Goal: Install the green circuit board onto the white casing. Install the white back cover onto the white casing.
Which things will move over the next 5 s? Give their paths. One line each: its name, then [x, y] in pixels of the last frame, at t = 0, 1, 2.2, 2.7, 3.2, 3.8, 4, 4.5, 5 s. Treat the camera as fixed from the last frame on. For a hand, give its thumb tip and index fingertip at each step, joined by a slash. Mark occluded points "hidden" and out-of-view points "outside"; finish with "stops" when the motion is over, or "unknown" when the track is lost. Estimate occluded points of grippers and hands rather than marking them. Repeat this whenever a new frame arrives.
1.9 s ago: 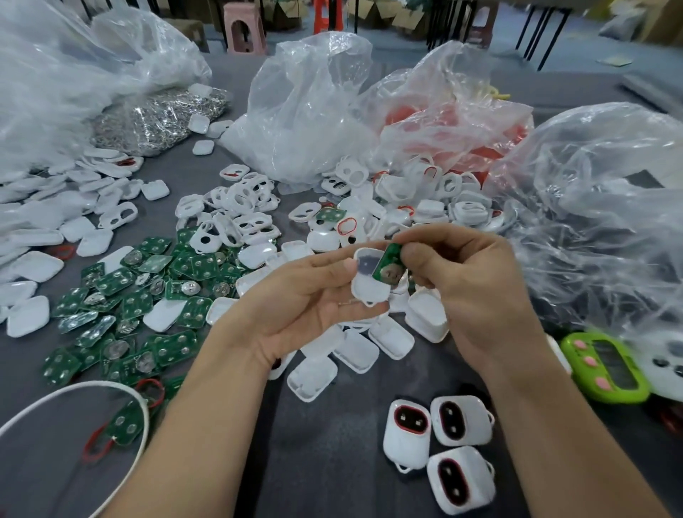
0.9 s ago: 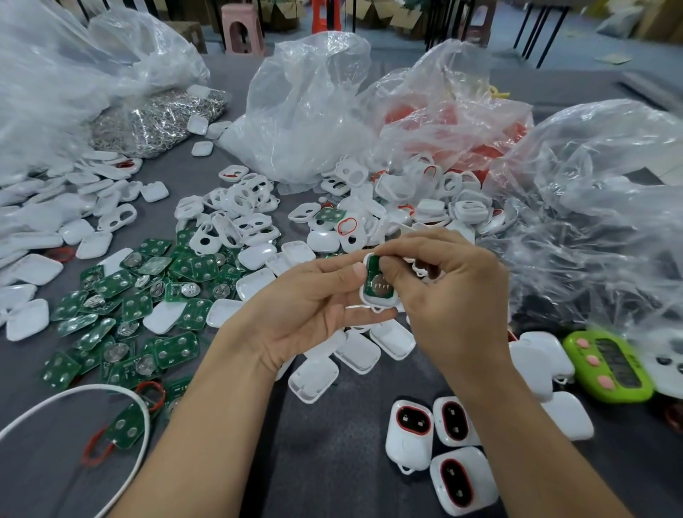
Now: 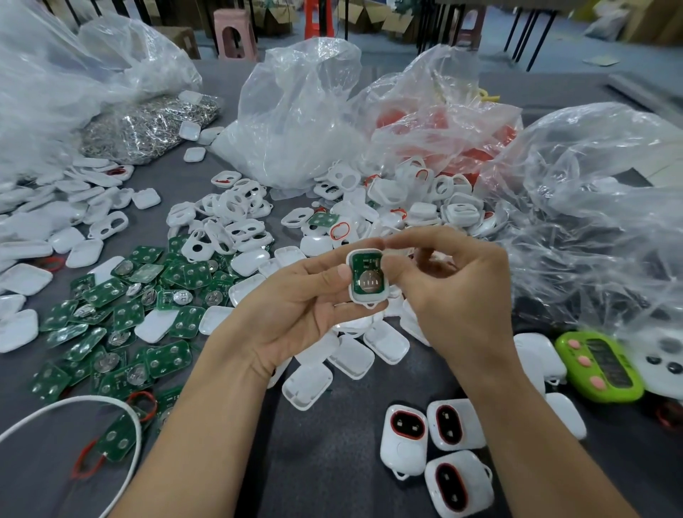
white remote casing: [367, 278] [368, 296] [325, 262] [322, 259] [338, 264] [346, 269] [345, 271] [353, 277] [356, 276]
green circuit board: [367, 273] [368, 294] [323, 259] [320, 257] [336, 261] [343, 265] [336, 264] hidden hidden
white back cover: hidden hidden hidden [392, 249] [386, 262] [370, 261] [352, 268] [349, 274] [355, 274]
left hand: [363, 269]/[385, 246] [366, 292]/[394, 268] [317, 256]/[338, 241] [303, 248]/[326, 238] [317, 254]/[341, 240] [327, 253]/[352, 245] [330, 251]/[354, 248] [333, 271]/[358, 259] [343, 273]/[366, 248]
right hand: [381, 256]/[383, 240] [371, 274]/[361, 263] [404, 244]/[397, 241] [418, 250]/[406, 254] [390, 259]/[377, 259] [380, 262]/[369, 206] [354, 256]/[342, 235] [345, 255]/[329, 246] [361, 250]/[359, 245]

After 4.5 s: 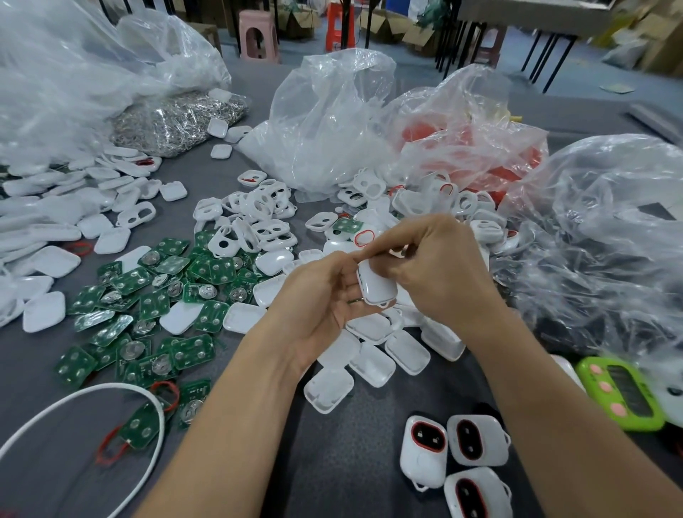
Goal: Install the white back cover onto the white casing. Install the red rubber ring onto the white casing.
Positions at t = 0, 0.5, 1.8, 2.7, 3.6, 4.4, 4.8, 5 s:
white remote casing: [376, 284] [379, 283] [382, 278] [399, 279] [395, 285] [421, 401] stops
white back cover: hidden hidden hidden hidden hidden [369, 365] [370, 248] hidden
left hand: [358, 276]/[382, 266] [368, 279]/[395, 257] [395, 276]/[397, 248] [392, 278]/[402, 260] [358, 261]/[394, 263] [294, 264]/[305, 230] [280, 260]/[292, 232] [262, 262]/[264, 229]
right hand: [373, 262]/[359, 252] [388, 258]/[387, 253] [402, 281]/[398, 269] [402, 281]/[392, 268] [399, 306]/[388, 278] [362, 330]/[359, 305] [394, 257]/[389, 222] [317, 360]/[319, 326]

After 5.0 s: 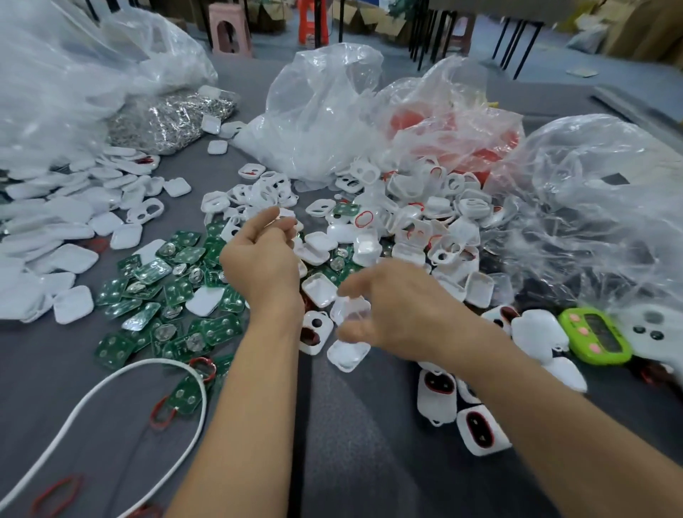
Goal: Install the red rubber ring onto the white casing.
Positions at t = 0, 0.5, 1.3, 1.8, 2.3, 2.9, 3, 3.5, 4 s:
white remote casing: [315, 332] [315, 332] [338, 240] [358, 238] [307, 245] [363, 255] [368, 255] [397, 254] [380, 256]
red rubber ring: hidden hidden hidden [353, 280] [349, 283] [408, 256] [415, 249] [414, 258] [418, 261]
left hand: [279, 244]/[279, 214] [248, 243]/[244, 212] [325, 228]/[343, 218] [350, 226]/[363, 214] [313, 214]/[319, 198] [373, 232]/[388, 236] [398, 239]/[405, 248] [405, 265]/[409, 249] [387, 272]/[388, 231]
right hand: [339, 325]/[336, 298] [316, 286]/[299, 261] [343, 229]/[326, 234] [347, 227]/[343, 237] [350, 271]/[351, 277] [405, 254]/[415, 252] [408, 254]/[421, 248] [403, 268]/[403, 245] [406, 271]/[413, 256]

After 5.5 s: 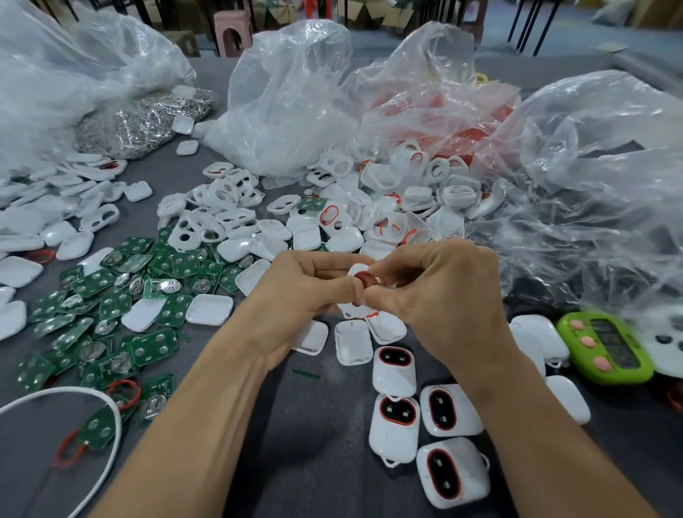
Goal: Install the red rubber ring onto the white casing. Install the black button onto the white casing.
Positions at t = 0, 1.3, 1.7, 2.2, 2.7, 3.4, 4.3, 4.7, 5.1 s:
white remote casing: [360, 282] [369, 282] [373, 255] [274, 227] [226, 227] [255, 235] [332, 259] [343, 264] [374, 269]
red rubber ring: [366, 279] [369, 268] [372, 246] [268, 214] [212, 216] [243, 222] [331, 244] [342, 248] [380, 258]
clear plastic bag of black parts: [587, 189] [587, 189] [587, 189] [587, 189] [587, 189] [587, 189] outside outside [648, 212]
left hand: [360, 292]/[373, 268] [367, 287]/[377, 257] [379, 270]/[390, 223] [277, 220]/[285, 222] [247, 235]/[241, 223] [268, 244]/[262, 230] [336, 254]/[349, 248] [342, 258]/[354, 250] [369, 277]/[374, 251]
right hand: [351, 292]/[364, 275] [369, 280]/[370, 268] [361, 258]/[356, 241] [391, 248]/[389, 262] [331, 249]/[317, 256] [370, 207]/[355, 207] [563, 224]/[545, 234] [580, 227]/[558, 225] [441, 223]/[435, 209]

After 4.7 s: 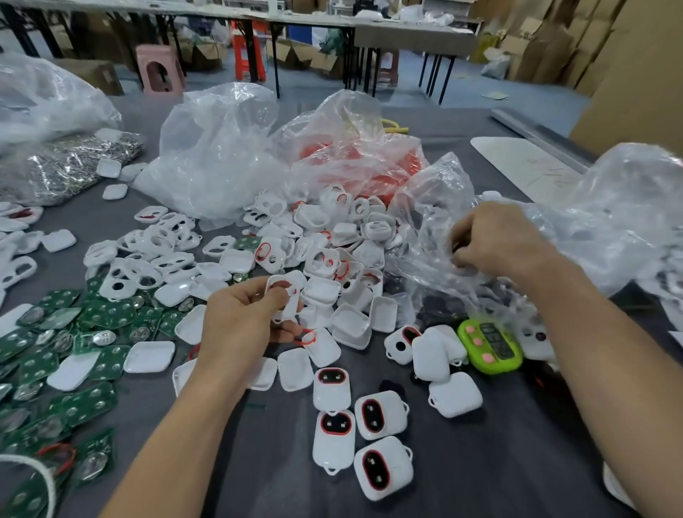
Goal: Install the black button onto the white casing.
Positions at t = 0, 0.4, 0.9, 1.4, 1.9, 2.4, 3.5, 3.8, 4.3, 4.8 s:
white remote casing: [283, 298] [310, 300] [314, 302] [319, 297] [319, 304] [318, 303] [324, 290] [319, 285] [268, 278] [247, 269]
red rubber ring: [281, 285] [313, 292] hidden hidden hidden hidden [324, 283] [316, 281] [267, 272] hidden
black oval button: hidden [355, 257] [323, 295] [317, 293] [314, 296] [314, 295] [324, 283] [316, 281] [267, 272] [241, 263]
clear plastic bag of black parts: [534, 233] [480, 248] stops
red rubber ring: [306, 336] [306, 336] [306, 336] [306, 336] [306, 336] [306, 336] [306, 336] [306, 336] [306, 336] [294, 324]
left hand: [281, 293]/[292, 285] [307, 308]/[309, 285] [313, 304]/[307, 302] [325, 309]/[332, 278] [314, 308]/[337, 281] [313, 298]/[336, 279] [320, 296]/[318, 279] [330, 292]/[322, 265] [258, 270]/[284, 259] [234, 258]/[258, 247]
right hand: [467, 252]/[452, 251] [360, 259]/[352, 250] [322, 292]/[327, 281] [323, 284]/[325, 286] [315, 292]/[326, 293] [319, 294]/[325, 292] [336, 293]/[330, 287] [324, 290]/[319, 283] [362, 284]/[346, 284] [298, 326]/[293, 325]

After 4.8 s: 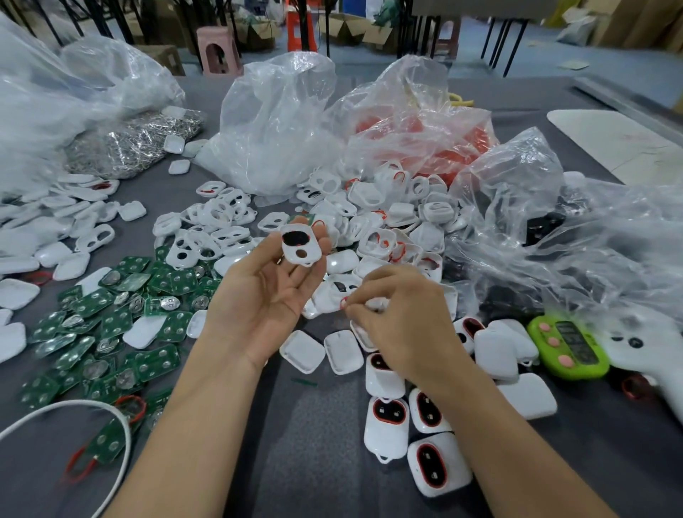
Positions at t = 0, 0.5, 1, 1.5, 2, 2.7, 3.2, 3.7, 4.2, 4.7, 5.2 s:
white remote casing: [301, 245] [305, 247] [312, 251] [312, 251] [295, 243] [302, 251] [315, 255] [372, 288] [381, 292] stops
black oval button: [296, 238] [300, 239] [308, 243] [308, 244] [289, 235] [298, 243] [310, 246] [369, 277] [377, 281] stops
white back cover: hidden [411, 298] [413, 267] [405, 287] [405, 287] [405, 287] [405, 287] hidden hidden hidden hidden
left hand: [289, 233]/[313, 223] [291, 235]/[313, 228] [302, 239]/[326, 229] [300, 240]/[322, 230] [282, 234]/[304, 221] [292, 239]/[317, 229] [303, 244]/[327, 231] [362, 275]/[383, 260] [374, 275]/[394, 261] [377, 282]/[395, 261] [376, 286]/[397, 262]
right hand: [349, 307]/[344, 306] [394, 292]/[391, 280] [415, 269]/[406, 251] [399, 349]/[389, 327] [408, 270]/[409, 261] [530, 273]/[502, 265] [487, 310]/[474, 306] [410, 274]/[424, 265] [401, 286]/[409, 276] [385, 297]/[380, 289] [381, 297]/[382, 279]

